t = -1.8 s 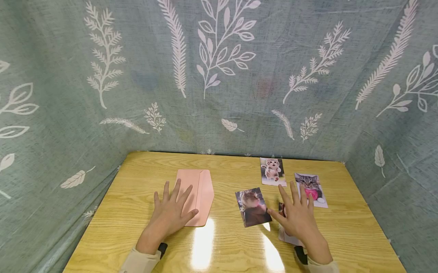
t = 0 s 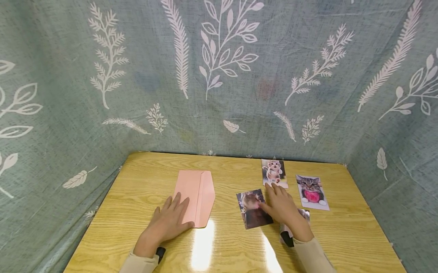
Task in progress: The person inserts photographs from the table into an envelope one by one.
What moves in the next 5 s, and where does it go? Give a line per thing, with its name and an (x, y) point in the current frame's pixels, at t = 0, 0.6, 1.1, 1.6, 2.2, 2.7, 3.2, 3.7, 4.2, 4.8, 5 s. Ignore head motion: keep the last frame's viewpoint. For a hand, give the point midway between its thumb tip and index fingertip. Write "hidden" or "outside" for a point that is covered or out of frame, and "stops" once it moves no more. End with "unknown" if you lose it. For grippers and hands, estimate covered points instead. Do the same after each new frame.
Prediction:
dark brownish photograph: (255, 209) (255, 208) (255, 208) (254, 208) (255, 203) (249, 197) (242, 194) (234, 192) (222, 193) (213, 196) (211, 196)
right hand: (258, 194) (253, 195) (254, 196) (258, 195) (260, 189) (259, 184) (252, 181) (243, 179) (230, 180) (221, 181) (218, 182)

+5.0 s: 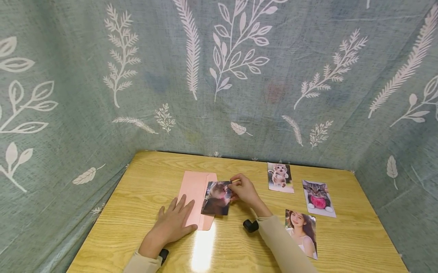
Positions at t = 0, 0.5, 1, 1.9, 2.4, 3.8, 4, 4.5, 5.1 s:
dark brownish photograph: (217, 198) (213, 198) (210, 198) (208, 199) (208, 199) (204, 201) stops
right hand: (224, 184) (218, 184) (212, 184) (207, 184) (212, 186) (205, 187) (204, 188) (206, 189) (223, 188)

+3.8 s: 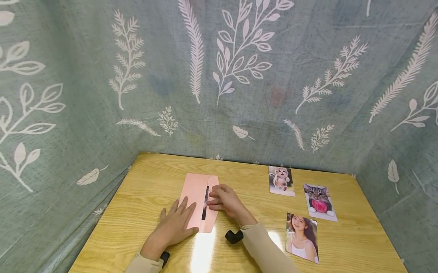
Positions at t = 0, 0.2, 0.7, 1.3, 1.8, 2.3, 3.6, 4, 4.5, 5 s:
right hand: (207, 189) (206, 190) (207, 191) (225, 190) (254, 194) (283, 201) (308, 226) (308, 228) (314, 225) (313, 221)

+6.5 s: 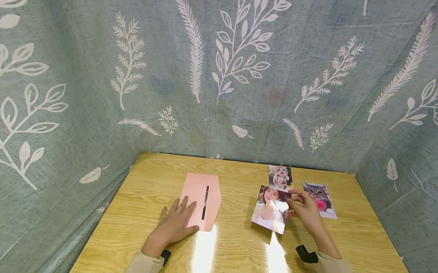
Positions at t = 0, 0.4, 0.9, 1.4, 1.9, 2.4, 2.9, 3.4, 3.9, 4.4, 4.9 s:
photograph of a woman in a white top: (271, 209) (263, 205) (252, 201) (240, 198) (230, 197) (224, 198) (218, 200) (217, 200) (213, 200) (210, 202) (209, 201)
right hand: (283, 197) (275, 192) (263, 188) (250, 185) (240, 183) (233, 184) (225, 186) (223, 186) (218, 187) (212, 187) (209, 187)

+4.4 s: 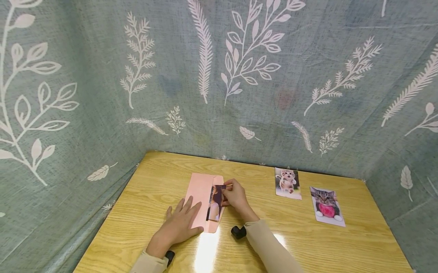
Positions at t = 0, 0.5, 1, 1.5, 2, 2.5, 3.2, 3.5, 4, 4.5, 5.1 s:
right hand: (218, 188) (215, 188) (222, 189) (221, 192) (217, 192) (214, 193) (209, 193) (208, 193) (208, 193) (218, 192) (241, 189)

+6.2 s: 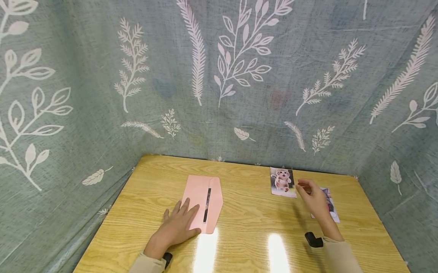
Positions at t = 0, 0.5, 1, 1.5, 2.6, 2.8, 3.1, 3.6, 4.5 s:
photograph of a tabby cat with a pink ball: (329, 203) (329, 203) (321, 204) (321, 203) (321, 205) (320, 206) (320, 207) (314, 207) (282, 199)
right hand: (293, 183) (313, 185) (320, 189) (319, 191) (331, 194) (331, 194) (331, 194) (326, 191) (293, 183)

